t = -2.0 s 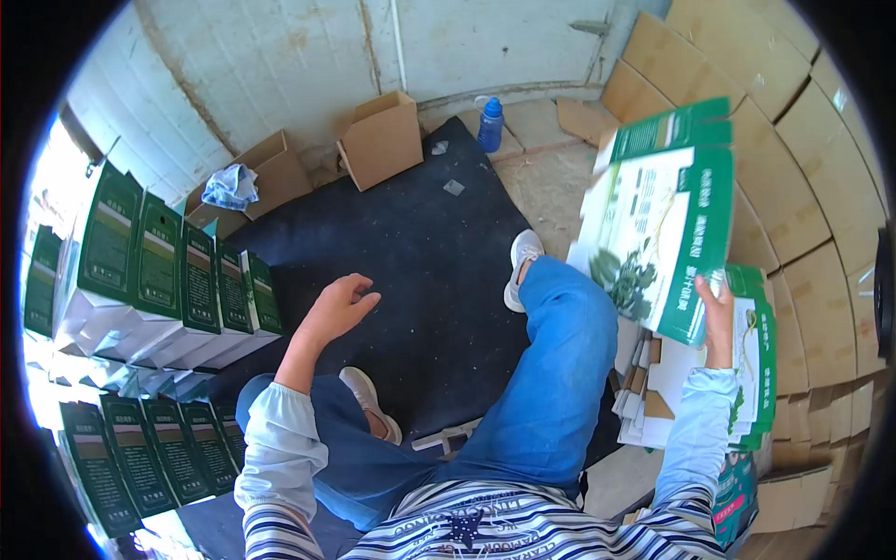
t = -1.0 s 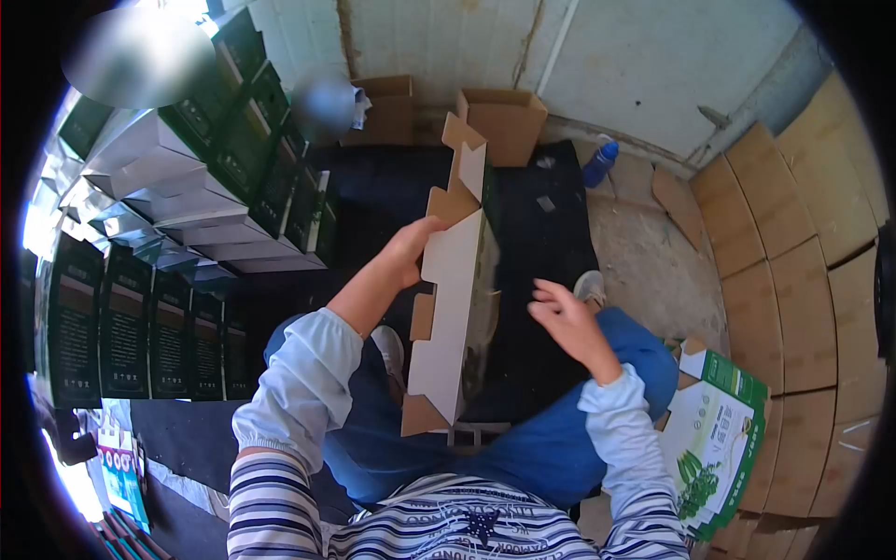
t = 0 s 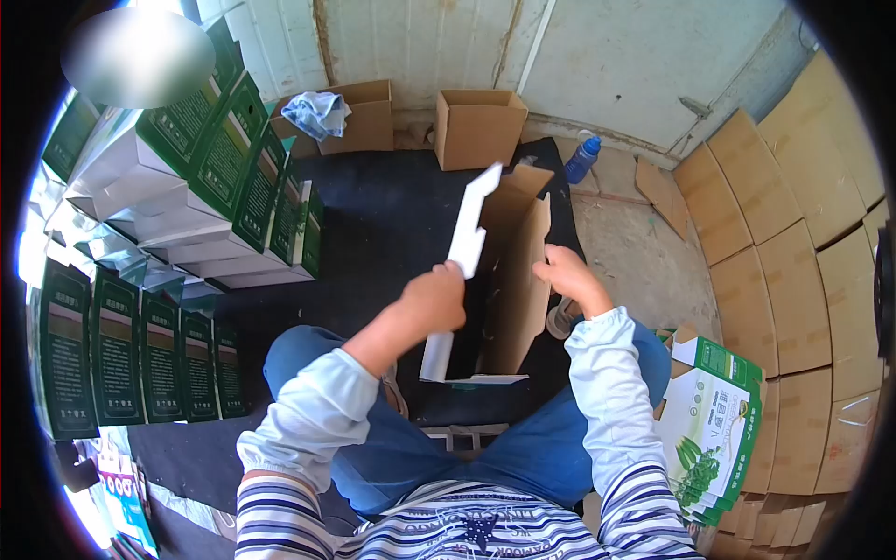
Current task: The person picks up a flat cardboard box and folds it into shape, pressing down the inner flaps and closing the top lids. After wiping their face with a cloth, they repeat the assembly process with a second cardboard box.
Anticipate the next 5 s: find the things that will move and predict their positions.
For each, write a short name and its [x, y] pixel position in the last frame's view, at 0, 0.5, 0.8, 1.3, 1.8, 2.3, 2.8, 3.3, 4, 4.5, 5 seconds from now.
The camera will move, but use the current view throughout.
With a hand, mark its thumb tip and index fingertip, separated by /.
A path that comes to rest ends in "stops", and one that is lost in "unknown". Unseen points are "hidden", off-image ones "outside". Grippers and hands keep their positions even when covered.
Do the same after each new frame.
green and white printed cardboard box: [490, 280] [494, 262] [493, 254] [493, 252] [492, 260] [516, 265] [516, 261] [515, 265] [511, 265] [516, 265] [512, 278]
left hand: [448, 303]/[444, 274] [466, 302]/[459, 247] [468, 290]/[459, 237] [479, 282]/[465, 231] [480, 284]/[466, 233] [493, 293]/[479, 254] [505, 334]/[480, 274] [504, 328]/[490, 285] [453, 324]/[466, 301] [481, 337]/[467, 303] [467, 295]/[458, 253]
right hand: [536, 267]/[541, 269] [531, 235]/[535, 231] [528, 214]/[533, 180] [519, 209]/[533, 168] [523, 370]/[527, 360] [517, 335]/[532, 317] [523, 239]/[542, 207] [548, 200]/[532, 194] [583, 232]/[599, 241] [598, 208]/[594, 247] [584, 252]/[599, 247]

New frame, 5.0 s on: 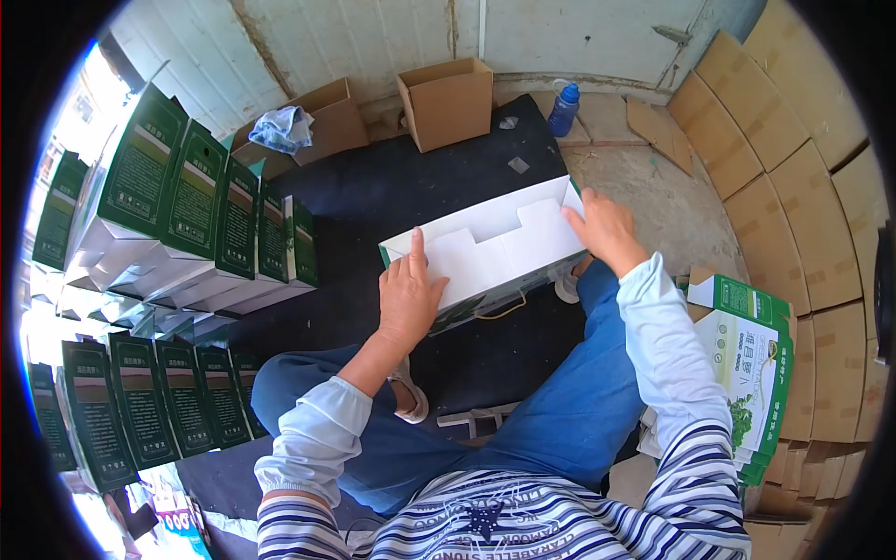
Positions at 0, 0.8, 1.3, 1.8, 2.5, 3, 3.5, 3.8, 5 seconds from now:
green and white printed cardboard box: [487, 255] [497, 246] [491, 254] [494, 285] [479, 259] [472, 271] [478, 270] [481, 273] [469, 275]
left hand: [441, 281]/[423, 240] [473, 306]/[456, 267] [376, 240]/[376, 248] [382, 258]/[404, 273] [358, 271]/[375, 271] [354, 258]/[373, 260] [388, 241]/[373, 259] [403, 290]/[393, 283] [382, 293]/[362, 281]
right hand: [563, 211]/[582, 201] [539, 278]/[536, 243] [587, 194]/[589, 195] [596, 211]/[582, 222] [582, 239]/[571, 243] [558, 228]/[554, 234] [541, 247]/[545, 232] [549, 249]/[546, 235] [522, 266]/[524, 224]

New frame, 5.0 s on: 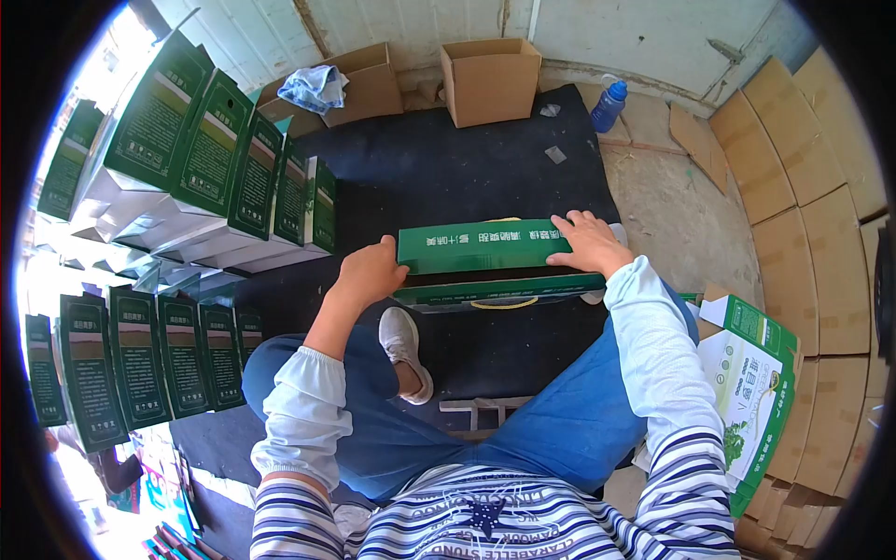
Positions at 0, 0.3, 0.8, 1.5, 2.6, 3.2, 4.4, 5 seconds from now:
green and white printed cardboard box: [497, 262] [487, 263] [489, 266] [508, 265] [497, 264] [477, 214] [384, 191] [390, 182]
left hand: [403, 269]/[384, 255] [411, 282]/[395, 252] [430, 288]/[412, 286] [426, 289]/[412, 281] [395, 315]/[390, 301] [415, 243]/[399, 233] [340, 244]/[328, 229] [322, 82]/[322, 87]
right hand: [551, 260]/[559, 217] [549, 259]/[555, 221] [549, 262]/[556, 228] [605, 234]/[617, 238] [590, 287]/[600, 256] [552, 220]/[555, 217] [446, 206]/[452, 185] [448, 206]/[455, 184]

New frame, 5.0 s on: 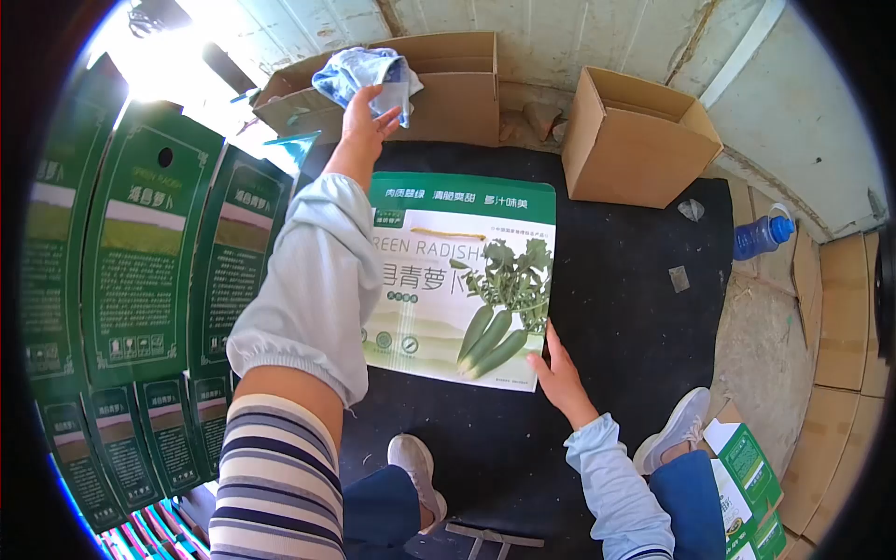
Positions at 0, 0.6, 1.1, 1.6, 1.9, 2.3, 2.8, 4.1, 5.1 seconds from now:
blue and white cloth: [368, 80] [279, 109] hidden hidden hidden hidden hidden hidden hidden
left hand: [372, 85]/[375, 89] [237, 67]/[224, 80] unknown
right hand: [530, 357]/[550, 318] [538, 359]/[555, 316] outside unknown

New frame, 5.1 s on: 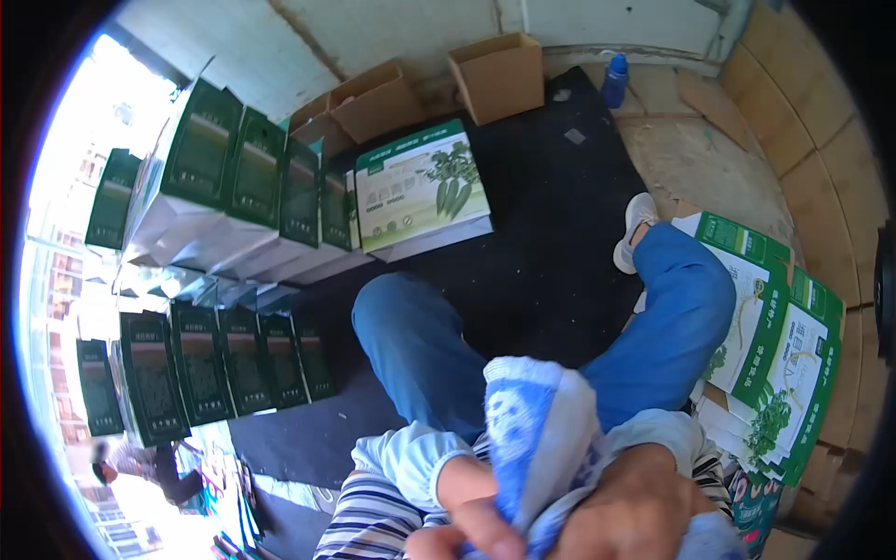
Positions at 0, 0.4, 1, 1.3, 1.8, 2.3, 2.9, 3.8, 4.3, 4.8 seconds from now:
blue and white cloth: [546, 448] [555, 431] [530, 402] [507, 404] [475, 429] [653, 434] [680, 373] [93, 167] [144, 165] [144, 165]
left hand: [536, 554]/[551, 552] [518, 536]/[529, 529] [518, 543]/[518, 541] [387, 546]/[375, 540] [478, 534]/[462, 538] [537, 541]/[572, 498] [637, 550]/[687, 518] [73, 178]/[64, 169] [175, 126]/[152, 108] [608, 406]/[637, 115]
right hand: outside outside [660, 524]/[635, 519] outside outside outside outside [518, 319]/[511, 280] [709, 322]/[716, 287] unknown

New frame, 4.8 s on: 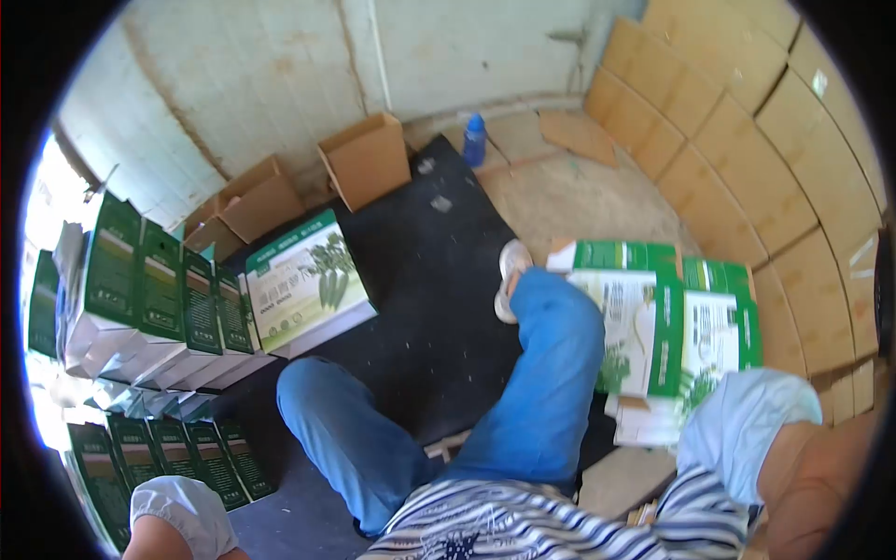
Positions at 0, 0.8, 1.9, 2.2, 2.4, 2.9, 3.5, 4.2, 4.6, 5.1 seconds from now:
green and white printed cardboard box: [630, 319] [630, 319] [633, 201] [576, 104] [422, 132] [353, 303] [410, 341] [440, 328] [436, 328] [433, 317]
left hand: [325, 459]/[249, 322] [346, 392]/[320, 344] [409, 372]/[400, 346] [333, 235]/[345, 229] [188, 182]/[252, 163] [297, 271]/[316, 265] [354, 351]/[329, 290] [421, 347]/[406, 301] [418, 343]/[405, 299] [428, 343]/[414, 301]

